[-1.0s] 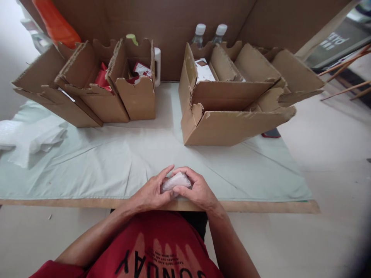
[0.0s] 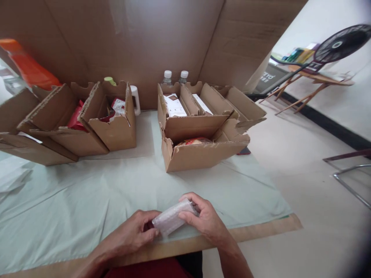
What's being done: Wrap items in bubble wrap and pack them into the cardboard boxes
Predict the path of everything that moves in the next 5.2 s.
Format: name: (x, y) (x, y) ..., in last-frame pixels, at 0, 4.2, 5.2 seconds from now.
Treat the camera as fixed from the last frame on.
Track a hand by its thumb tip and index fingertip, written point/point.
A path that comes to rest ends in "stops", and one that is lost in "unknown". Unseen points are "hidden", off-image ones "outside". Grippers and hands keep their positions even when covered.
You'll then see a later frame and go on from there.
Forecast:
bubble wrap piece: (174, 218) (90, 166) (90, 166)
cardboard box with red and yellow snack bag: (202, 145) (160, 165) (130, 155)
left hand: (161, 232)/(163, 235) (124, 231)/(86, 163) (155, 218)/(136, 187)
right hand: (180, 213)/(180, 206) (223, 170)/(209, 140) unknown

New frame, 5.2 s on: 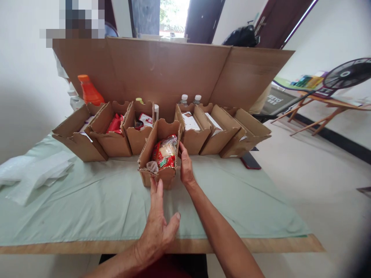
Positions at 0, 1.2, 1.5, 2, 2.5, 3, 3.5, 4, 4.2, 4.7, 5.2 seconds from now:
cardboard box with red and yellow snack bag: (161, 154) (165, 120) stops
cardboard box with dark red and white pouch: (140, 125) (140, 125) (131, 123) (118, 153) (169, 177) (177, 156) (180, 150) stops
bubble wrap piece: (36, 178) (36, 178) (36, 178) (36, 178) (36, 178) (36, 178) (36, 178) (36, 178) (36, 178) (40, 173) (46, 168)
left hand: (174, 212)/(161, 182) (162, 238)/(175, 223) (160, 232)/(169, 218) (129, 222)/(135, 213) (137, 207)/(125, 185) (156, 187)/(145, 166) (158, 186)/(148, 167) (153, 205)/(146, 179) (129, 217)/(133, 196) (67, 177)/(58, 170) (62, 174)/(55, 170)

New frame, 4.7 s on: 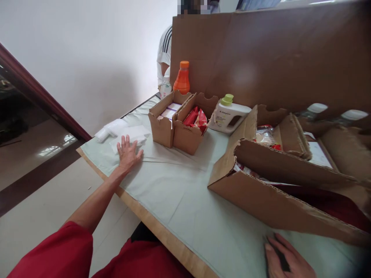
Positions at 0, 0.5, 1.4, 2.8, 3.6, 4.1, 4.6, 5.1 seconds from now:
bubble wrap piece: (129, 140) (133, 138) (175, 203) (240, 243) (240, 241) (235, 236) (234, 235) (232, 232)
left hand: (141, 151)/(137, 142) (139, 147)/(136, 142) (165, 182)/(169, 178) (202, 208)/(204, 192) (197, 204)/(203, 195) (210, 229)/(217, 217) (209, 228)/(214, 215) (204, 225)/(209, 211)

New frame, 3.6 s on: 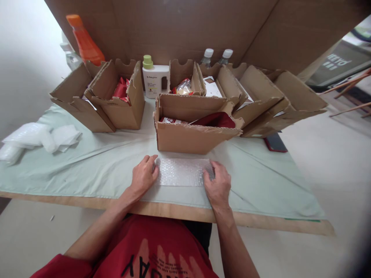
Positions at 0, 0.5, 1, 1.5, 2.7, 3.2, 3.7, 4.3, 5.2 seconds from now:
bubble wrap piece: (182, 171) (179, 170) (178, 170) (177, 170) (176, 170) (178, 169) (175, 179) (176, 186) (176, 185)
left hand: (153, 166)/(156, 156) (168, 177)/(171, 166) (166, 177)/(168, 166) (162, 177)/(164, 165) (168, 177)/(171, 167) (162, 176)/(164, 166) (161, 182)/(165, 175) (150, 188)/(155, 181) (153, 182)/(158, 178)
right hand: (206, 169)/(207, 161) (185, 175)/(184, 167) (187, 175)/(185, 167) (189, 175)/(189, 167) (179, 176)/(176, 170) (192, 170)/(195, 161) (193, 169)/(191, 165) (194, 199)/(185, 183) (173, 201)/(165, 196)

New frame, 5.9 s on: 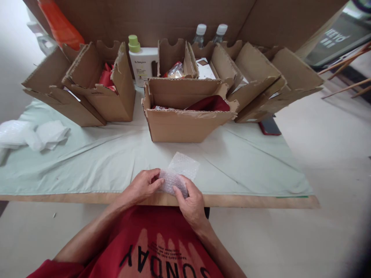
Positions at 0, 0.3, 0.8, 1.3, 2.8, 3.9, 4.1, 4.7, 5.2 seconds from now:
bubble wrap piece: (176, 177) (177, 177) (179, 174) (181, 174) (182, 176) (182, 175) (182, 172) stops
left hand: (163, 179)/(158, 185) (162, 178)/(165, 172) (164, 178)/(169, 169) (165, 179)/(168, 170) (168, 180)/(171, 172) (168, 175)/(173, 171) (170, 174)/(174, 168) (172, 179)/(178, 173) (175, 171)/(178, 164)
right hand: (177, 185)/(177, 176) (183, 194)/(183, 184) (178, 196)/(178, 187) (174, 199)/(172, 191) (181, 202)/(176, 194) (191, 188)/(189, 182) (185, 188)/(183, 182) (188, 183)/(185, 176) (187, 182)/(188, 171)

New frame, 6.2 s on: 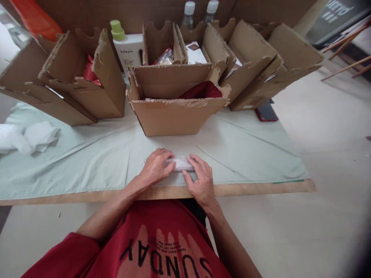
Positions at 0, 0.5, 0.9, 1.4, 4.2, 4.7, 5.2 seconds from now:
cardboard box with dark red and white pouch: (176, 102) (176, 102) (176, 102) (176, 102) (192, 118) (185, 115) (180, 101)
bubble wrap piece: (181, 164) (178, 164) (178, 162) (179, 160) hidden (176, 113) (179, 112)
left hand: (172, 162)/(174, 160) (170, 162)/(172, 160) (168, 160)/(170, 158) (164, 155)/(170, 151) (164, 157)/(167, 163) (164, 156)/(170, 158) (146, 136)/(143, 124)
right hand: (185, 170)/(185, 158) (184, 170)/(188, 157) (182, 169)/(189, 151) (188, 159)/(190, 151) unknown

